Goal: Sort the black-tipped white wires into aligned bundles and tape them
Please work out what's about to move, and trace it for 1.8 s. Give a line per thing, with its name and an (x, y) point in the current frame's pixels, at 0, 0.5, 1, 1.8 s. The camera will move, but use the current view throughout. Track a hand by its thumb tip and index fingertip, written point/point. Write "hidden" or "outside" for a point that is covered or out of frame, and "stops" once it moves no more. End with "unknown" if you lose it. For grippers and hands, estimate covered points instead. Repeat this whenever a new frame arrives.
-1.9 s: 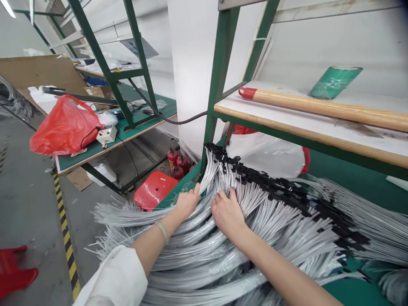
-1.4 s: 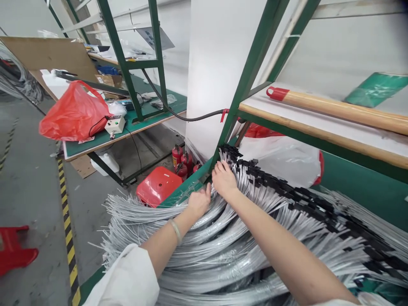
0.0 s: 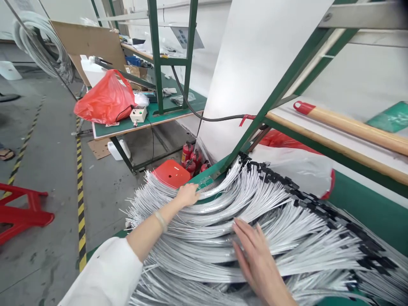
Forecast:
left hand: (202, 194)/(199, 190) (195, 199)/(192, 191) (204, 201)/(196, 203) (188, 197)/(180, 191)
right hand: (236, 243)/(229, 223) (231, 215)/(231, 199) (232, 178)/(234, 167) (215, 201)/(213, 190)

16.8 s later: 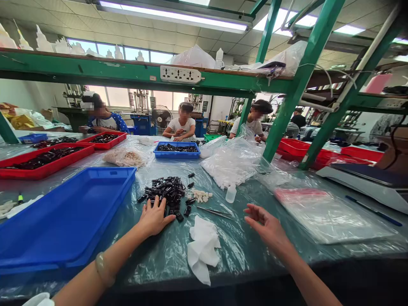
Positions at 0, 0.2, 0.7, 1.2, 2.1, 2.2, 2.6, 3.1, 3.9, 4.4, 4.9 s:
small black plastic housing: hidden hidden hidden hidden (190, 205) (189, 208) (188, 211) (187, 213) (186, 213) (185, 213) (183, 210)
small translucent squeeze bottle: (231, 194) (231, 194) (221, 192) (215, 186) stops
left hand: (174, 214)/(165, 199) (179, 217)/(175, 200) (180, 217)/(181, 209) (171, 212)/(173, 218) (182, 212)/(186, 205) (185, 210)/(187, 206) (187, 211)/(189, 210) (185, 208)/(191, 211) (185, 205)/(192, 215) (186, 208)/(192, 214) (176, 197)/(188, 209)
right hand: (246, 215)/(245, 205) (232, 199)/(238, 188) (218, 197)/(220, 196) (212, 199)/(209, 195) (190, 204)/(188, 201) (189, 205)/(187, 203) (188, 203)/(185, 206) (188, 203)/(186, 200) (187, 205)/(186, 203) (187, 204)/(186, 204) unknown

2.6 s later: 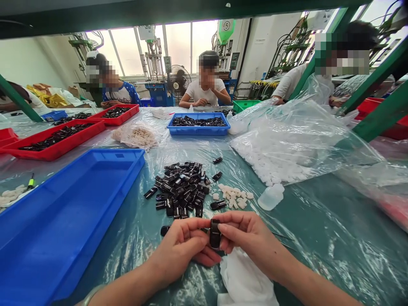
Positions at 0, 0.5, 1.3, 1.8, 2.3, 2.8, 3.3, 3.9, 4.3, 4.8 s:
small black plastic housing: (215, 234) (213, 237) (212, 239) (210, 237) (206, 227) (206, 226) (205, 225) (211, 235) (216, 243) (219, 247)
small translucent squeeze bottle: (271, 197) (271, 197) (271, 197) (271, 197) (271, 197) (271, 197) (271, 197) (259, 191) (233, 210) (232, 221)
metal tweezers: (267, 237) (267, 237) (267, 237) (267, 237) (257, 233) (249, 230) (255, 237) stops
left hand: (213, 236)/(216, 226) (210, 228)/(220, 230) (209, 223)/(221, 242) (212, 229)/(222, 239) (194, 203)/(214, 225) (194, 202)/(212, 221) (204, 215)/(213, 225) (219, 245)/(223, 247) (221, 257)/(226, 258) (222, 261)/(227, 265)
right hand: (216, 223)/(209, 219) (215, 225)/(210, 207) (215, 231)/(210, 214) (215, 225)/(211, 216) unknown

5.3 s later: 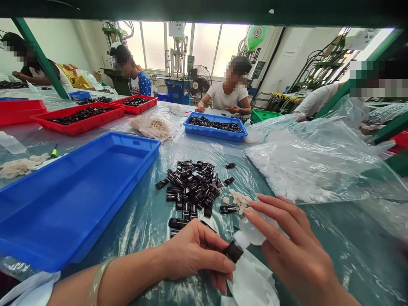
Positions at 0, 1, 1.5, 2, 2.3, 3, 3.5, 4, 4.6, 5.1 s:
small black plastic housing: (234, 252) (234, 254) (235, 254) (235, 255) (236, 255) (235, 254) (226, 240) (219, 227) (221, 229) (222, 231)
small translucent squeeze bottle: (254, 230) (257, 234) (258, 234) (257, 233) (255, 231) (257, 233) (268, 202) (289, 203) (292, 210) (292, 210)
left hand: (237, 263)/(237, 273) (236, 268)/(237, 275) (236, 268)/(237, 276) (237, 270)/(238, 277) (238, 270)/(237, 278) (237, 269)/(236, 277) (237, 258)/(236, 253) (232, 241)/(229, 240) (232, 244)/(231, 243) (234, 247)/(232, 246)
right hand: (266, 224)/(243, 216) (269, 227)/(248, 222) (267, 227)/(248, 223) (266, 229)/(247, 223) (269, 225)/(246, 220) (269, 226)/(248, 223) (258, 205)/(259, 196) (277, 202)/(283, 202) (277, 204)/(276, 207) (249, 209)/(249, 216)

